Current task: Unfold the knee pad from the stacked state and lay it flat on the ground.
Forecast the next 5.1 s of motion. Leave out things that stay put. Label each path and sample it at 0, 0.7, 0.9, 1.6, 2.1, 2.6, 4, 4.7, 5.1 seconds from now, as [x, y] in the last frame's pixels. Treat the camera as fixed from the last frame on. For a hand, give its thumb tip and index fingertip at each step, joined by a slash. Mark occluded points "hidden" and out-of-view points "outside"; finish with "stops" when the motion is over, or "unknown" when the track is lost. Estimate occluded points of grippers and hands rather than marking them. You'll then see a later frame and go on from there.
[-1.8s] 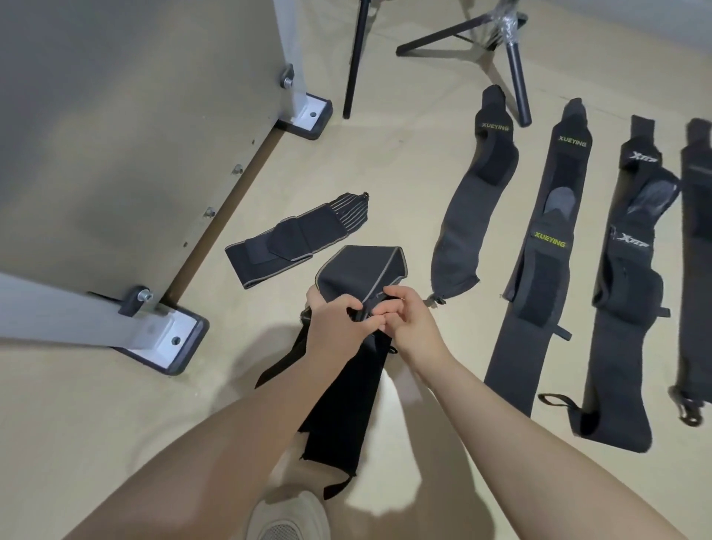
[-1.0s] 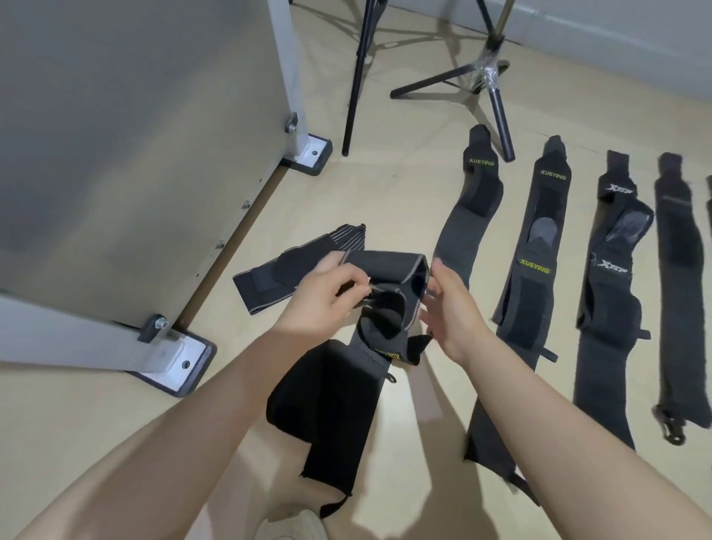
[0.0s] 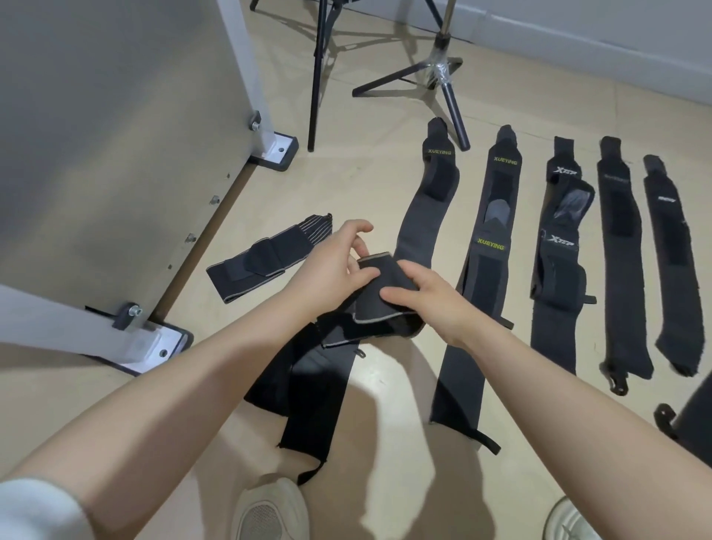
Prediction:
black wrap with gray edging and striped end: [380, 301] [381, 301] [375, 299] [428, 329] [578, 399] [628, 392] [661, 377] [409, 182] [384, 197]
left hand: [377, 266]/[373, 230] [359, 255]/[366, 243] [352, 243]/[356, 236] [427, 313]/[424, 297] [603, 385]/[608, 354] [655, 385]/[654, 350] outside [396, 157]/[393, 112] [378, 240]/[381, 214]
right hand: [382, 289]/[372, 274] [395, 300]/[393, 291] [394, 299]/[403, 309] [455, 269]/[446, 268] [608, 295]/[607, 295] [638, 287]/[639, 284] [681, 305]/[686, 303] [439, 115]/[449, 91] [394, 249]/[397, 234]

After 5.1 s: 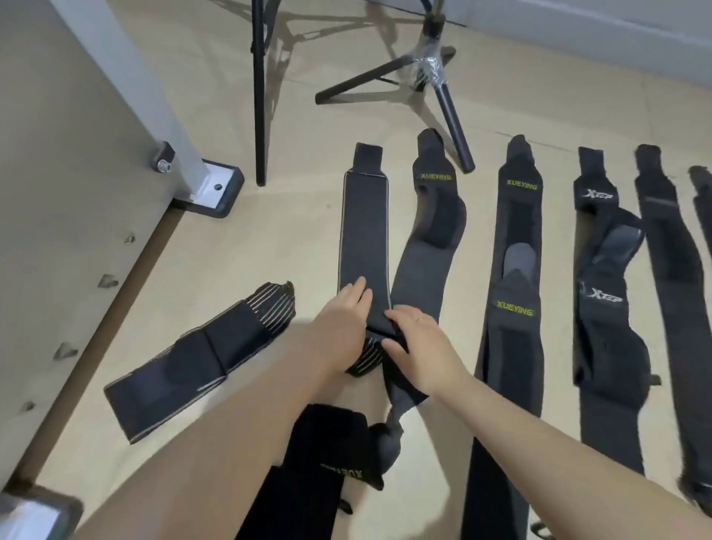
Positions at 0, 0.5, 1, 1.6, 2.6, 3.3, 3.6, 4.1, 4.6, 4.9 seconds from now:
black wrap with gray edging and striped end: [365, 251] [364, 256] [350, 257] [349, 265] stops
black wrap with yellow XUEYING logo: [323, 468] [323, 468] [323, 468] [295, 533] outside outside outside [461, 395] [428, 362] [421, 348]
left hand: [360, 317]/[362, 277] [340, 286]/[334, 286] [310, 329]/[306, 288] [295, 465]/[304, 408] [263, 484]/[272, 420] outside/[475, 531] [495, 475]/[512, 427] [448, 338]/[457, 324] [404, 303]/[406, 319] [391, 289]/[391, 300]
right hand: [383, 336]/[386, 307] [361, 302]/[373, 275] [340, 359]/[338, 324] [350, 459]/[359, 449] [461, 532]/[414, 498] [432, 489]/[451, 396] [523, 363]/[459, 385] [472, 258]/[466, 254] [452, 240]/[456, 247] [441, 226]/[440, 235]

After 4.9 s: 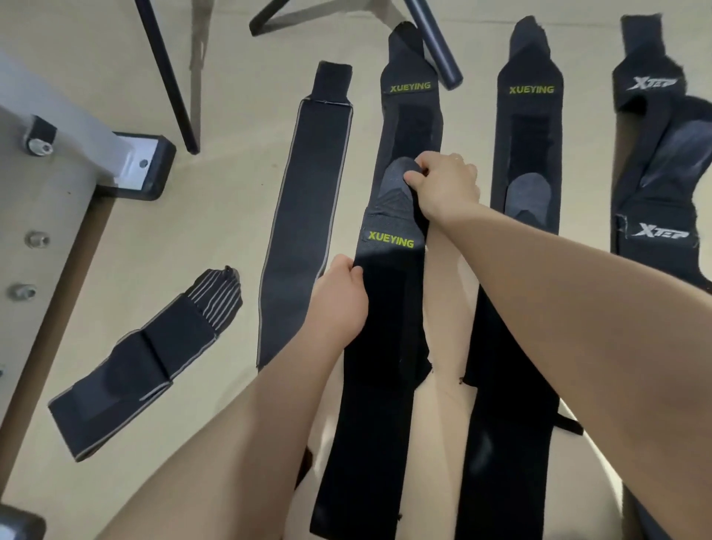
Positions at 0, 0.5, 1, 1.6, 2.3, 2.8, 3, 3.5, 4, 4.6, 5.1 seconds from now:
black wrap with yellow XUEYING logo: [384, 334] [391, 331] [393, 335] [395, 358] [372, 310] stops
black wrap with white MCYO logo: [229, 523] [229, 523] [229, 523] [229, 523] [200, 503] outside outside outside outside outside outside
left hand: [351, 260]/[354, 274] [369, 281]/[363, 281] [381, 335]/[364, 306] [393, 504]/[396, 489] outside/[213, 466] outside outside outside outside unknown
right hand: [417, 169]/[417, 180] [413, 170]/[408, 157] [377, 232]/[392, 198] [383, 311]/[390, 256] [339, 447]/[329, 427] [280, 538]/[275, 507] outside outside outside [474, 474]/[476, 517] unknown

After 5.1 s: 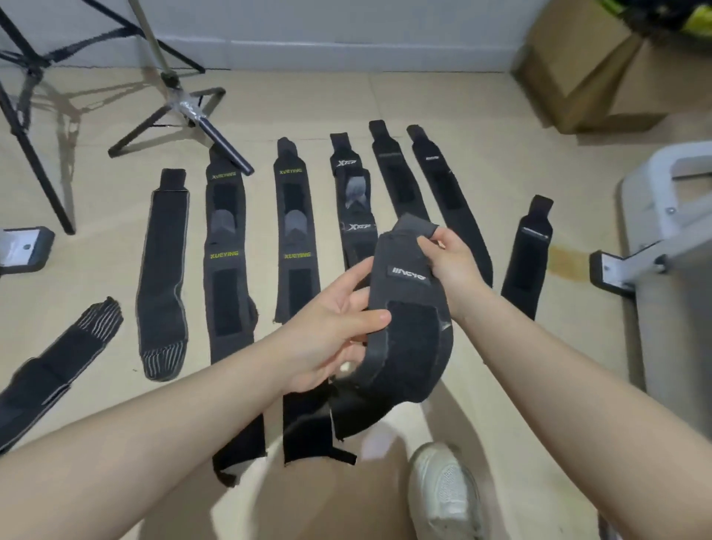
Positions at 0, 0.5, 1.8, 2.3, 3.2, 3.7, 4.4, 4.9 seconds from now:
black wrap with white MCYO logo: [406, 340] [537, 289] [464, 259] [457, 269] [469, 262] [475, 272] [477, 278] [459, 254]
left hand: [391, 312]/[390, 255] [540, 273]/[532, 238] [418, 252]/[415, 208] [418, 252]/[416, 208] [446, 265]/[457, 246] [473, 289]/[467, 251] [481, 308]/[474, 281] [298, 273]/[300, 265]
right hand: [420, 235]/[414, 232] [536, 209]/[527, 200] [449, 188]/[450, 198] [452, 193]/[462, 186] [475, 285]/[484, 283] [489, 303]/[493, 304] [509, 316]/[514, 307] [338, 269]/[330, 275]

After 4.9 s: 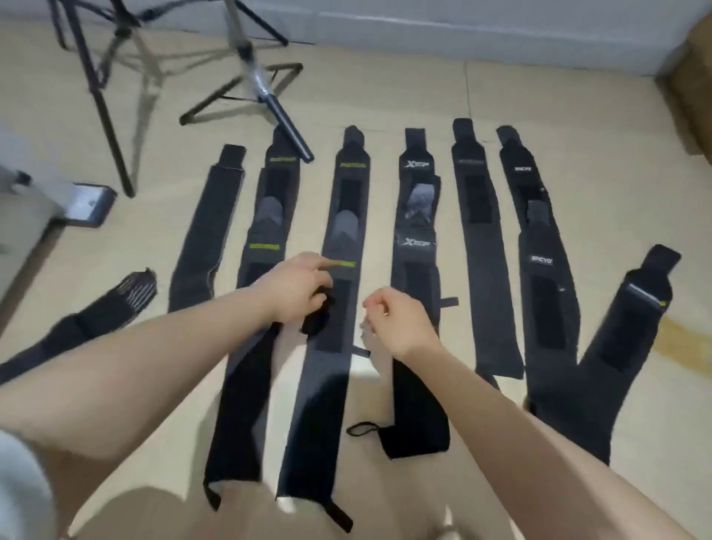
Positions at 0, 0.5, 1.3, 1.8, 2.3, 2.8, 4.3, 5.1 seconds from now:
black wrap with gray edging and striped end: [78, 325] [36, 322] outside outside [0, 365] [79, 332] [158, 361] [156, 401]
left hand: [329, 291]/[335, 278] [73, 336]/[71, 315] [35, 310]/[56, 284] [3, 332]/[12, 336] [48, 268]/[60, 274] [113, 264]/[139, 277] [191, 317]/[190, 284] [171, 388]/[187, 341]
right hand: [373, 299]/[363, 302] [109, 330]/[117, 341] [85, 292]/[89, 295] outside [92, 306]/[87, 319] [139, 261]/[140, 255] [136, 400]/[149, 388] [156, 413]/[169, 417]

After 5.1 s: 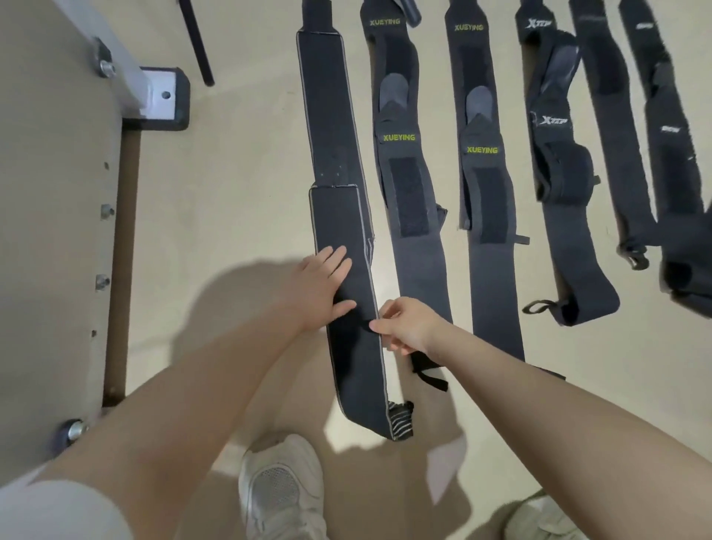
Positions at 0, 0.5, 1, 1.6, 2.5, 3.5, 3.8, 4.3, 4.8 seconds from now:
black wrap with white MCYO logo: [679, 184] [679, 184] [679, 184] [679, 184] [679, 184] [679, 184] [679, 184] [679, 184] [669, 213]
black wrap with gray edging and striped end: [354, 312] [350, 306] [333, 256] stops
black wrap with white label and yellow diamond: [701, 251] [701, 251] [701, 251] outside outside outside outside outside outside
left hand: [354, 299]/[348, 252] [365, 310]/[348, 226] [555, 236]/[561, 217] [688, 264]/[702, 239] [677, 257]/[677, 242] outside outside outside/[711, 207] [686, 196]/[687, 203]
right hand: [366, 321]/[380, 323] [405, 282]/[405, 269] [610, 245]/[601, 231] outside outside outside outside outside [705, 235]/[688, 232]

